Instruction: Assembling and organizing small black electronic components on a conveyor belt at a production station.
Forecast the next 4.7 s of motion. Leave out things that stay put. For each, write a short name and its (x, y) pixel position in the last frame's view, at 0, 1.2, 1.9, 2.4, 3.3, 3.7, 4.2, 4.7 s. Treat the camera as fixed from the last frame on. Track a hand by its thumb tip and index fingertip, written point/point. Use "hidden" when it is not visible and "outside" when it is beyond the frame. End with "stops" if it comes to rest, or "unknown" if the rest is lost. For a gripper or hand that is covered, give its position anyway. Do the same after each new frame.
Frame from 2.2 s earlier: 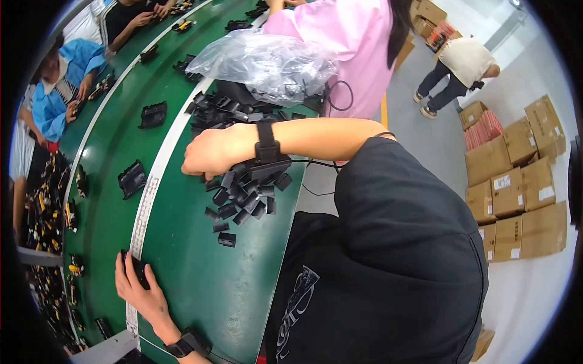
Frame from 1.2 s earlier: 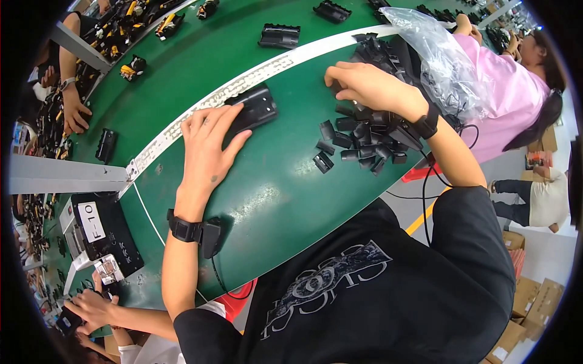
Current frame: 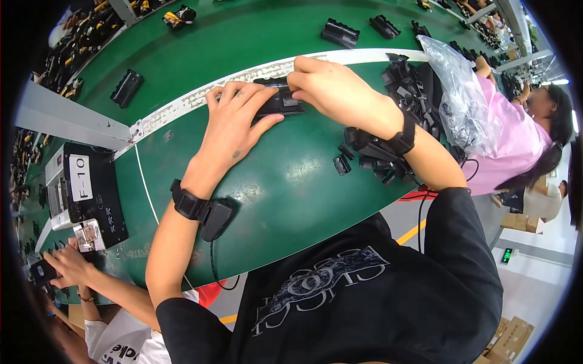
black ribbed plastic housing: (278, 96) (287, 43) (351, 38) stops
black ribbed plastic housing: (127, 87) (127, 87) (163, 65) (250, 75) (272, 96) (270, 95) (180, 63) (198, 59)
left hand: (278, 118)/(273, 91) (182, 80)/(176, 56) (159, 85)/(157, 74) (237, 95)/(235, 85) (264, 117)/(267, 89) (263, 112)/(268, 90) (179, 85)/(171, 56) (192, 86)/(183, 58)
right hand: (297, 95)/(298, 87) (306, 50)/(311, 43) (350, 127)/(350, 116) (357, 138)/(348, 125) (280, 90)/(284, 83) (282, 89)/(276, 84) (347, 84)/(341, 58) (381, 106)/(383, 78)

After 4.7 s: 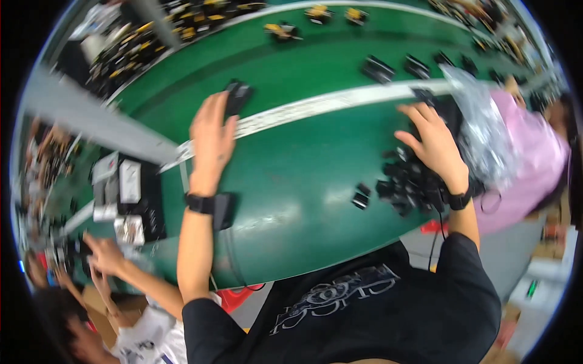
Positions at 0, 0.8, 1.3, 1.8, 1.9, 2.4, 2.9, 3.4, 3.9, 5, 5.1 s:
black ribbed plastic housing: (237, 96) (261, 85) stops
black ribbed plastic housing: hidden (150, 130) (150, 130) (150, 130) (150, 130) (150, 130) (150, 130) (150, 130) hidden (253, 106) (255, 100)
handful of small black plastic covers: hidden (385, 181) (360, 163) (343, 153) (335, 146) (342, 147) (340, 151) (322, 168) stops
left hand: (232, 118)/(223, 92) (375, 216)/(393, 191) (357, 187)/(373, 173) (342, 162)/(348, 155) (333, 153)/(338, 147) (339, 154)/(342, 148) (337, 148)/(333, 143) (275, 119)/(279, 105) (176, 122)/(176, 112) (265, 137)/(258, 118) (267, 128)/(260, 107)
right hand: (401, 140)/(402, 112) (407, 189)/(418, 158) (407, 187)/(414, 158) (412, 180)/(411, 164) (412, 178)/(412, 164) (414, 164)/(414, 150) (438, 164)/(427, 149) (432, 164)/(431, 145) (431, 160)/(429, 143) (332, 156)/(313, 152) (327, 147)/(304, 138)

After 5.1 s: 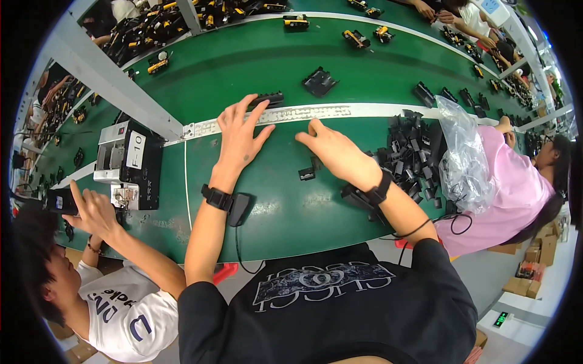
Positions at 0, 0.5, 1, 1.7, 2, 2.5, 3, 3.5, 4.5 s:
black ribbed plastic housing: (268, 99) (267, 115) (279, 125) (279, 126) (281, 132) (368, 98) stops
black ribbed plastic housing: hidden hidden (157, 98) (157, 98) (157, 98) (159, 94) (159, 91) (270, 107) (279, 132)
small black curved plastic cover: hidden (313, 139) (293, 118) hidden hidden hidden hidden hidden hidden
small black curved plastic cover: hidden hidden hidden hidden hidden (327, 160) (325, 162) (327, 156) (313, 128)
left hand: (269, 124)/(267, 105) (267, 127)/(271, 116) (281, 137)/(276, 117) (284, 138)/(283, 121) (281, 138)/(281, 119) (185, 102)/(184, 82) (178, 90)/(179, 86) (269, 116)/(266, 100) (287, 145)/(284, 124)
right hand: (319, 150)/(301, 139) (318, 140)/(325, 134) (303, 123)/(306, 117) (292, 122)/(292, 116) (291, 121)/(292, 115) (347, 135)/(350, 126) (331, 169)/(332, 156) (334, 163)/(332, 157) (317, 135)/(313, 128)

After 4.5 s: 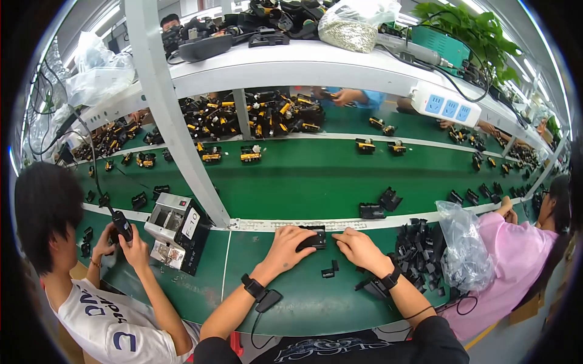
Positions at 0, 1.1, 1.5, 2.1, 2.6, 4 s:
black ribbed plastic housing: (312, 238) (314, 238) (310, 237) (313, 241) (336, 214) (387, 198)
black ribbed plastic housing: (161, 191) (161, 191) (161, 191) (161, 191) (161, 191) (312, 232)
small black curved plastic cover: (335, 238) (317, 238) hidden hidden hidden hidden
left hand: (313, 250)/(313, 233) (312, 251)/(312, 234) (315, 252)/(315, 238) (315, 251)/(313, 235) (272, 218)/(270, 204) (305, 241)/(302, 226)
right hand: (338, 244)/(335, 238) (322, 237)/(325, 234) (324, 239)/(324, 236) (320, 240)/(321, 232) (341, 215)/(345, 211) (338, 235)/(339, 230)

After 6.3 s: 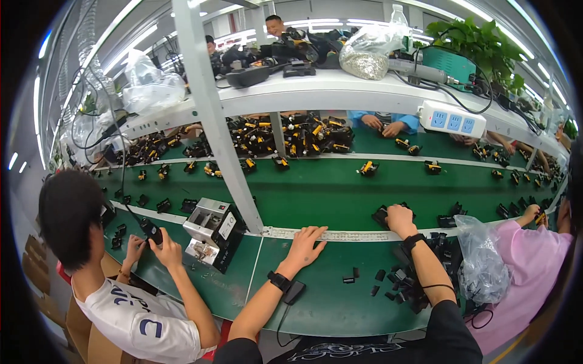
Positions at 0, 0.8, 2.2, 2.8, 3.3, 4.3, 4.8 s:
black ribbed plastic housing: (383, 217) (403, 206) stops
black ribbed plastic housing: hidden (269, 200) (269, 200) (269, 200) (277, 206) (317, 214) (323, 211)
small black curved plastic cover: hidden hidden hidden hidden (370, 269) (320, 213) (325, 213)
left hand: (325, 243)/(325, 228) (307, 237)/(297, 221) unknown
right hand: (387, 220)/(391, 215) (370, 282)/(371, 270) (370, 273)/(373, 271) (370, 276)/(374, 274) (372, 271)/(369, 266) (319, 214)/(319, 210) (325, 212)/(327, 210)

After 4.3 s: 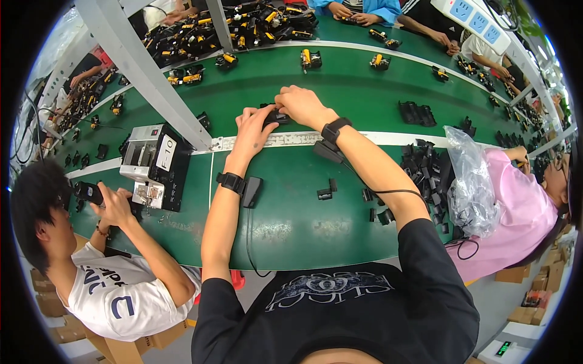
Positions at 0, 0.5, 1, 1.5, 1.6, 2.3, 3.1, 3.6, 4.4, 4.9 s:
black ribbed plastic housing: (276, 115) (285, 109) (292, 106) (297, 109) (299, 111) (334, 113) stops
black ribbed plastic housing: (203, 121) (203, 121) (203, 121) (203, 121) (203, 121) (203, 121) (234, 116) (278, 118) (288, 116) (295, 116)
left hand: (276, 125)/(275, 106) (282, 125)/(282, 107) (286, 125)/(287, 107) (294, 125)/(294, 111) (294, 124)/(294, 111) (356, 148)/(354, 163) (233, 127)/(230, 114) (275, 130)/(275, 114) (287, 126)/(286, 107) (295, 128)/(293, 109)
right hand: (280, 111)/(279, 106) (288, 109)/(289, 106) (291, 110)/(294, 107) (298, 115)/(299, 110) (299, 115)/(300, 110) (321, 89)/(322, 84) (367, 189)/(364, 171) (371, 184)/(361, 180) (342, 163)/(337, 157) (309, 115)/(306, 111)

